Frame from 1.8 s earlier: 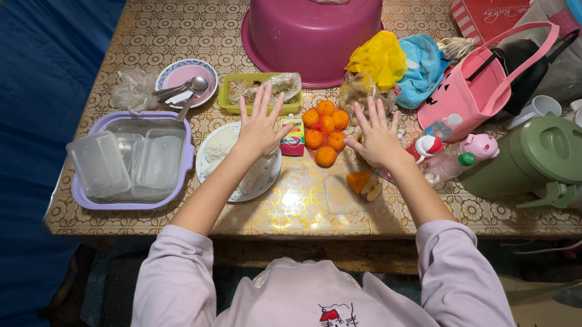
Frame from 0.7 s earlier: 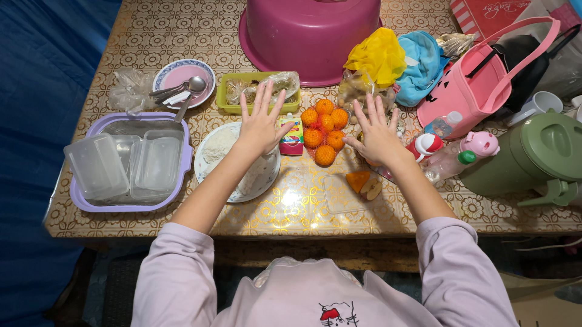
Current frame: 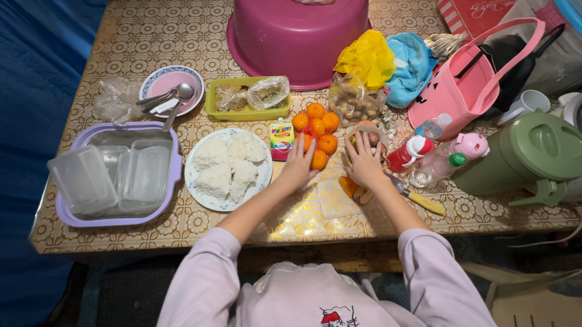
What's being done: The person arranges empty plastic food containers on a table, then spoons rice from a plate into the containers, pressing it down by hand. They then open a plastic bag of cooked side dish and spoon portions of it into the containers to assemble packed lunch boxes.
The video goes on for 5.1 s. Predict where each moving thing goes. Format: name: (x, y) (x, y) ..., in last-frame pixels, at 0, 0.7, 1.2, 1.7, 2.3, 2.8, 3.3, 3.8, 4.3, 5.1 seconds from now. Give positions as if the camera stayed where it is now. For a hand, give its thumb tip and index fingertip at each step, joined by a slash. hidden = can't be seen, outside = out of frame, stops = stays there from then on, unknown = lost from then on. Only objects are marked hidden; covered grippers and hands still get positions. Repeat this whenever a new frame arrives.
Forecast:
net bag of oranges: (316, 133) (315, 123) (313, 111) stops
red bottle with white lid: (408, 153) (408, 153) (408, 153) (408, 153) (408, 153) (415, 145) (416, 139) (409, 147) stops
clear bottle with green cap: (435, 169) (435, 169) (435, 169) (435, 169) (438, 168) (437, 160) (436, 153) stops
bottle with pink pig lid: (467, 147) (467, 147) (467, 147) (467, 147) (472, 147) (466, 139) (467, 132) stops
knife with yellow handle: (411, 193) (411, 193) (411, 193) (411, 193) (411, 193) (411, 193) (411, 193) (411, 188) (413, 190) (376, 190)
orange wedge: (347, 186) (347, 186) (347, 186) (347, 186) (347, 186) (347, 186) (347, 186) (347, 186) (391, 183) (409, 180)
apple piece: (363, 195) (363, 195) (363, 195) (363, 195) (363, 195) (363, 195) (363, 195) (363, 195) (404, 196) (422, 192)
flat clear plastic lid: (344, 197) (344, 197) (344, 197) (344, 197) (344, 197) (344, 197) (344, 197) (344, 197) (387, 195) (417, 192)
left hand: (319, 173)/(313, 138) (326, 149)/(316, 125) (319, 134)/(308, 104) (321, 180)/(310, 166) (341, 183)/(332, 168) (423, 160)/(404, 125) (424, 152)/(415, 129) (326, 195)/(321, 187) (359, 198)/(355, 194) (292, 164)/(291, 152)
right hand: (345, 169)/(346, 137) (359, 161)/(351, 139) (360, 155)/(349, 135) (369, 161)/(373, 153) (417, 175)/(442, 172) (416, 167)/(463, 166) (419, 160)/(465, 156) (417, 203)/(423, 197) (430, 210)/(430, 201) (389, 207)/(394, 201)

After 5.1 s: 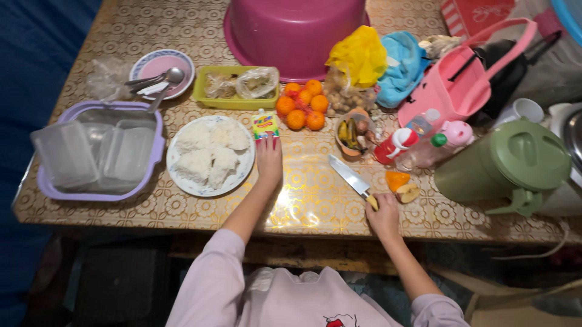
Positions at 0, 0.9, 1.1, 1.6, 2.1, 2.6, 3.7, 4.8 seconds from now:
knife with yellow handle: (356, 184) (369, 189) stops
larger clear plastic container: (65, 154) (65, 154) (65, 154) (72, 150) (49, 126) (182, 131) (285, 148) (316, 158)
larger clear plastic container: hidden hidden hidden hidden hidden (37, 152) (24, 114) (274, 158)
left hand: (276, 153)/(276, 140) (207, 136)/(201, 126) (140, 141)/(132, 132) (83, 146)/(17, 141) (61, 130)/outside (133, 127)/(173, 128) (63, 123)/(17, 119) (265, 154)/(260, 148)
right hand: (368, 202)/(374, 196) (260, 137)/(264, 125) (260, 127)/(262, 119) (199, 130)/(200, 124) (191, 132)/(190, 123) (177, 133)/(181, 129) (294, 150)/(293, 146) (336, 142)/(339, 142)

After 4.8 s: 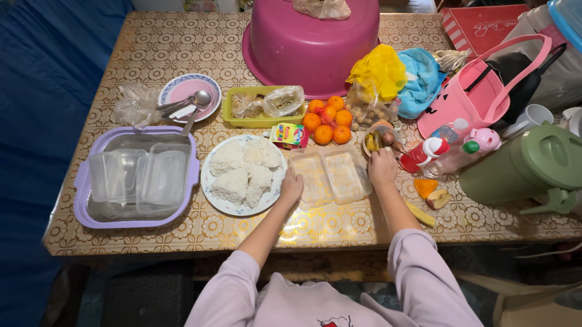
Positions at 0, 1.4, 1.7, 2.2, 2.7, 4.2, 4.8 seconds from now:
small clear plastic container: (113, 176) (113, 176) (113, 176) (113, 176) (113, 176) (110, 147) (241, 163)
left hand: (298, 174)/(291, 168) (283, 178)/(285, 160) (275, 175)/(276, 157) (316, 201)/(314, 198) (310, 198)/(308, 196) (131, 157)/(108, 151) (213, 169)/(223, 167)
right hand: (370, 158)/(374, 158) (373, 176)/(377, 172) (373, 177)/(377, 173) (372, 176)/(376, 172) (370, 179)/(375, 174) (263, 171)/(261, 165) (258, 161)/(258, 151)

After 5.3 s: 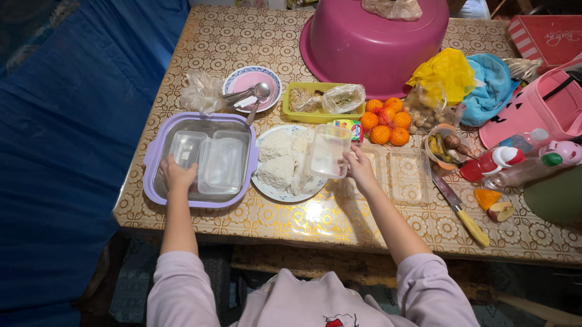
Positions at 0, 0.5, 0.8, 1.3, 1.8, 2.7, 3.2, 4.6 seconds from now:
larger clear plastic container: (409, 177) (409, 177) (409, 177) (409, 177) (409, 177) (409, 177) (409, 177) (417, 166)
larger clear plastic container: (367, 171) (367, 171) (367, 171) (367, 171) (367, 171) (367, 171) (367, 171) (371, 157)
small clear plastic container: (330, 152) (336, 154) (340, 156) (358, 164) (385, 174) (440, 204) (420, 223) (415, 218)
small clear plastic container: (186, 153) (186, 152) (181, 145) (286, 149) (346, 182) (357, 201) (358, 218) (361, 212)
left hand: (195, 166)/(171, 155) (202, 174)/(171, 150) (193, 165)/(162, 144) (254, 150)/(277, 156) (340, 174)/(337, 172) (337, 190)/(336, 195) (337, 207)/(328, 216) (345, 159)/(345, 156)
right hand: (346, 154)/(345, 144) (352, 158)/(353, 147) (355, 160)/(356, 149) (366, 159)/(361, 158) (397, 171)/(390, 170) (455, 197)/(449, 188) (447, 222)/(442, 232) (446, 182)/(445, 172)

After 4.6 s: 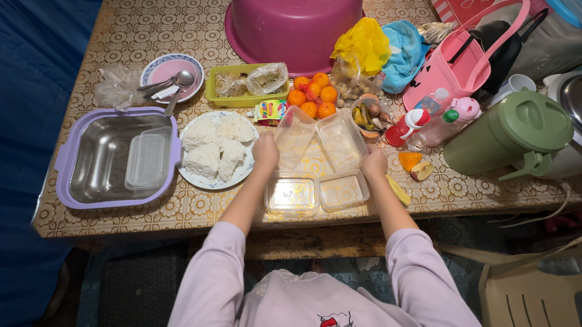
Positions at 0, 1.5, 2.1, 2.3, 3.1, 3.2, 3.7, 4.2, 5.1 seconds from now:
left hand: (271, 142)/(272, 139) (287, 162)/(289, 158) (289, 160)/(293, 157) (290, 161)/(293, 152) (279, 161)/(280, 155) (281, 161)/(283, 156) (290, 173)/(288, 164) (285, 170)/(285, 166) (285, 169)/(284, 166)
right hand: (368, 153)/(368, 145) (332, 148)/(333, 147) (359, 156)/(362, 156) (360, 151)/(368, 152) (368, 126)/(369, 126) (361, 136)/(362, 141) (357, 146)/(364, 149) (363, 178)/(369, 179) (364, 175)/(367, 176)

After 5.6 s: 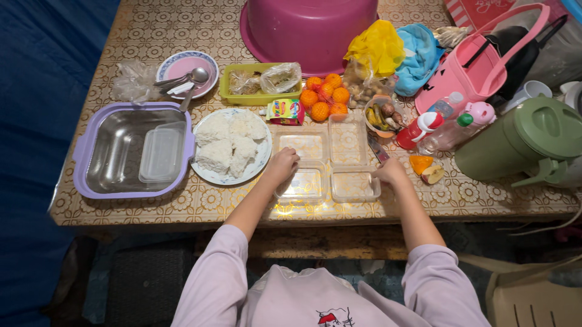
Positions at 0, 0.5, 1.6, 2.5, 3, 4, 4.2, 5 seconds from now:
large metal spoon: (194, 85) (194, 85) (188, 83) (236, 70) (278, 101) (246, 140) stops
left hand: (296, 166)/(296, 162) (239, 136)/(244, 127) (188, 100)/(188, 103) (217, 107)/(226, 108) (263, 146)/(267, 150) (202, 141)/(204, 139) (203, 138)/(205, 136) (204, 133)/(207, 131)
right hand: (373, 176)/(379, 174) (360, 143)/(363, 142) (273, 141)/(273, 137) (260, 120)/(257, 116) (272, 120)/(268, 114) (278, 158)/(259, 144) stops

